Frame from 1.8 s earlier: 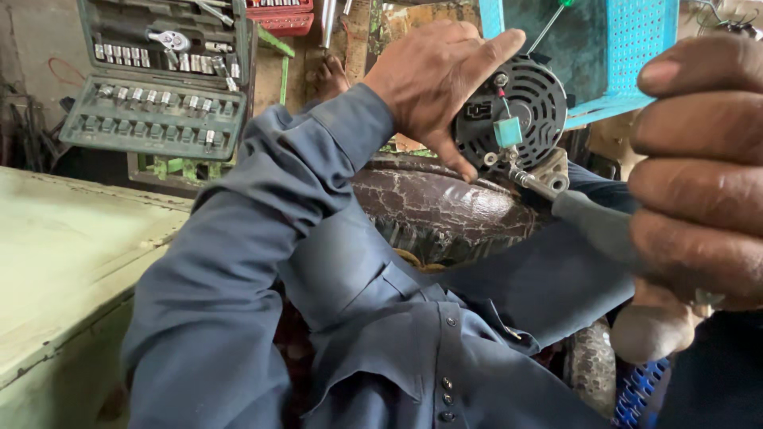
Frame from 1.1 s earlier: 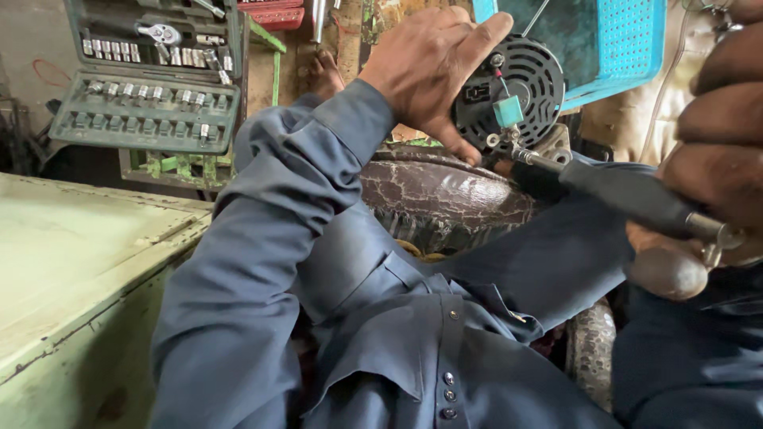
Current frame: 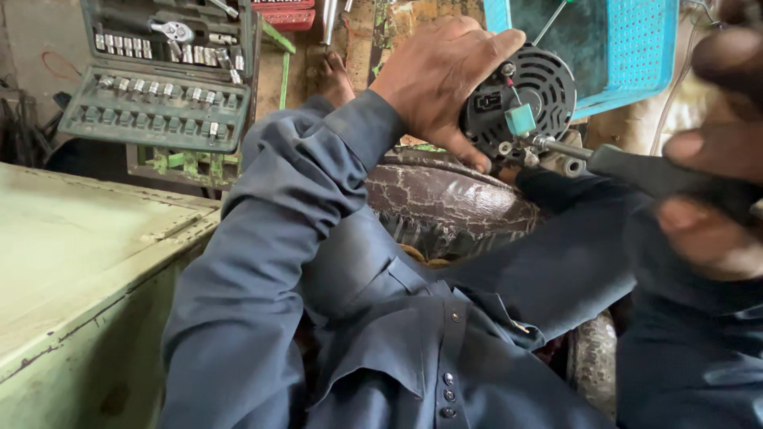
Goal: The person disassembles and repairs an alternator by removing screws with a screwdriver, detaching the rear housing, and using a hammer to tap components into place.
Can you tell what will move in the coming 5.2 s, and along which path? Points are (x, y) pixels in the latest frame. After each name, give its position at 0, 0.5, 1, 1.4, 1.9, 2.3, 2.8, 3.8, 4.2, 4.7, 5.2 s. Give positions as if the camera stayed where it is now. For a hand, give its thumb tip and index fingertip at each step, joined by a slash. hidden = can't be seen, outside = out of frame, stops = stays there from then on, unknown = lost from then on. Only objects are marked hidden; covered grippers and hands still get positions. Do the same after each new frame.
black-handled socket screwdriver: (650, 174) (639, 194) (647, 172) (642, 145) (635, 59) (564, 28) (564, 28) (564, 28) (564, 28) (564, 28) hidden
left hand: (483, 168)/(515, 30) (478, 172)/(514, 30) (489, 170)/(513, 31) (490, 170)/(517, 33) (446, 63)/outside (463, 48)/(464, 42) (471, 48)/(471, 42) (445, 156)/(439, 129) (519, 60)/(497, 30) (526, 59)/(497, 21) (525, 59)/(497, 18)
right hand: (656, 188)/(678, 175) (686, 181)/(680, 157) (658, 157)/(664, 131) (709, 88)/(713, 71) outside (603, 37)/(583, 30) (620, 89)/(550, 64) (601, 37)/(577, 21) (539, 170)/(582, 102) (505, 186)/(567, 139) (495, 186)/(572, 140)

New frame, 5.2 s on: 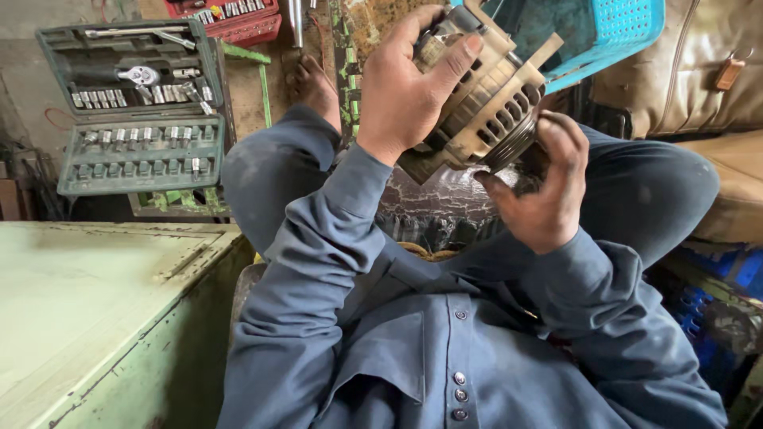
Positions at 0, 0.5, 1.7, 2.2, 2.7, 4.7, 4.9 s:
alternator: (477, 95) (478, 99) (483, 93) (439, 82) stops
grey socket set case: (143, 117) (143, 117) (143, 117) (143, 117) (143, 117) (154, 106) (153, 99)
left hand: (473, 50)/(441, 8) (474, 49)/(448, 12) (487, 82)/(459, 32) (523, 247)/(526, 218) (394, 192)/(386, 171) (312, 54)/(312, 57) (308, 49)/(304, 45)
right hand: (477, 180)/(545, 121) (519, 165)/(562, 112) (483, 173)/(544, 124) (492, 146)/(543, 99) (553, 127)/(592, 95) (580, 86)/(591, 82) (581, 95)/(589, 92)

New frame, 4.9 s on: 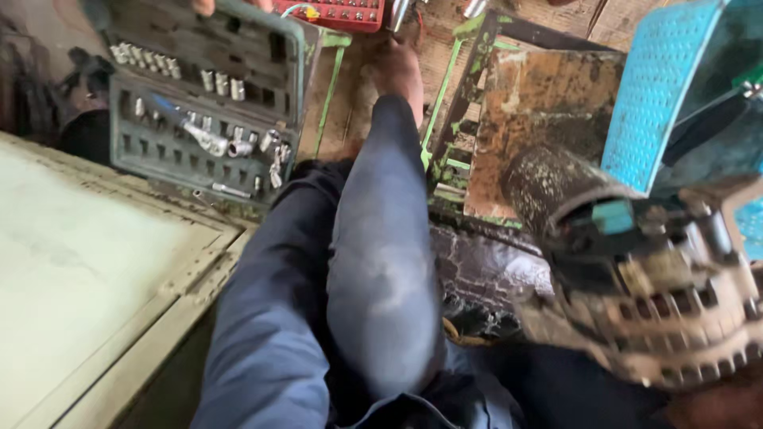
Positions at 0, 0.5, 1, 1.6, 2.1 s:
alternator: (650, 286) (650, 286) (650, 286) (650, 286) (674, 330)
grey socket set case: (200, 101) (205, 176) stops
wooden-handled hammer: hidden hidden outside outside (752, 378)
left hand: (399, 49)/(394, 39) (321, 179)/(319, 169) outside (544, 422)/(502, 371) (578, 379)/(560, 288)

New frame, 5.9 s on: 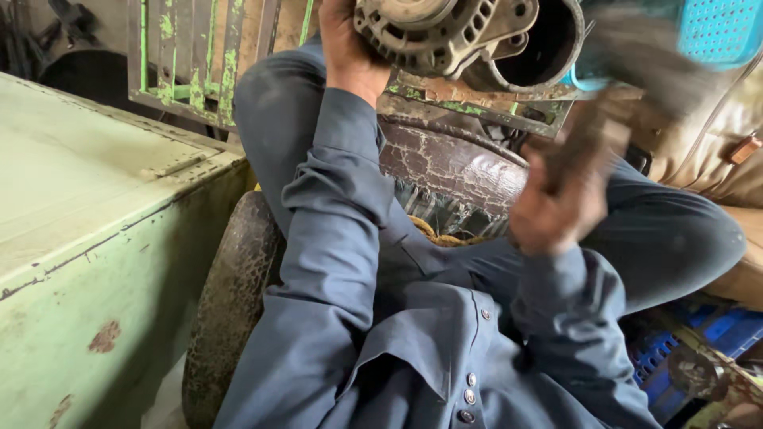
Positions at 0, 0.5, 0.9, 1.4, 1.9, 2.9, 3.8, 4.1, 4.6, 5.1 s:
alternator: (432, 24) (432, 20) (433, 26) (429, 19) (436, 17) (438, 12) (442, 11) (442, 11) (437, 4) outside
wooden-handled hammer: (590, 125) (543, 103) (545, 111) (578, 119) (580, 123) (579, 122) (557, 122) (565, 117) (535, 102) (593, 90)
right hand: (540, 152)/(611, 121) (522, 149)/(573, 109) (520, 154)/(568, 110) (540, 148)/(611, 121) (536, 150)/(607, 119) (535, 147)/(606, 120) (528, 149)/(584, 123) (532, 146)/(593, 120) (515, 143)/(556, 100) (563, 109)/(636, 59)

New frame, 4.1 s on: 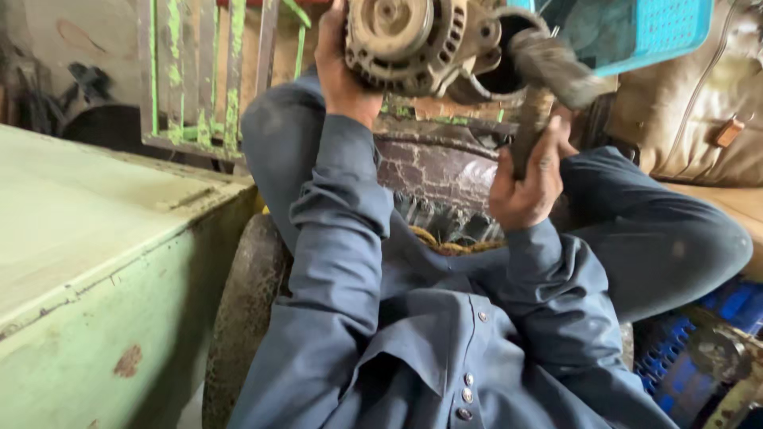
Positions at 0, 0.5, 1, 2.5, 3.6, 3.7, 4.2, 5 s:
wooden-handled hammer: (534, 119) (511, 109) (568, 90) (565, 59) (570, 95) (547, 107) (522, 97) (580, 81)
right hand: (509, 149)/(559, 119) (496, 148)/(528, 105) (535, 113)/(592, 61) (529, 63)/(550, 61) (541, 109)/(546, 105) (514, 127)/(540, 102) (500, 127)/(530, 95) (561, 88)/(600, 47)

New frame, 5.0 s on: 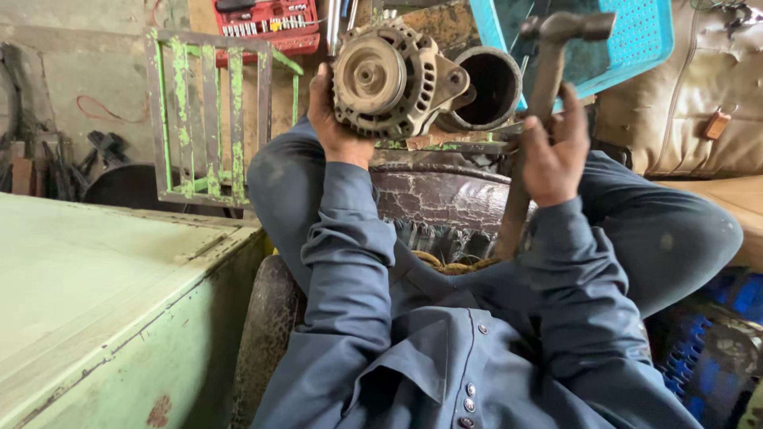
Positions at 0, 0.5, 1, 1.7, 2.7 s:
alternator: (391, 79) (401, 71) (421, 142) (521, 67) (655, 103)
wooden-handled hammer: (536, 119) outside outside outside hidden
left hand: (317, 71)/(340, 55) (313, 56)/(338, 45) (332, 105)/(366, 94) (471, 19)/(464, 37) (632, 62)/(635, 42)
right hand: (531, 115)/(562, 75) (509, 84)/(523, 54) (485, 177)/(497, 95) (615, 47)/(595, 37) outside/(754, 86)

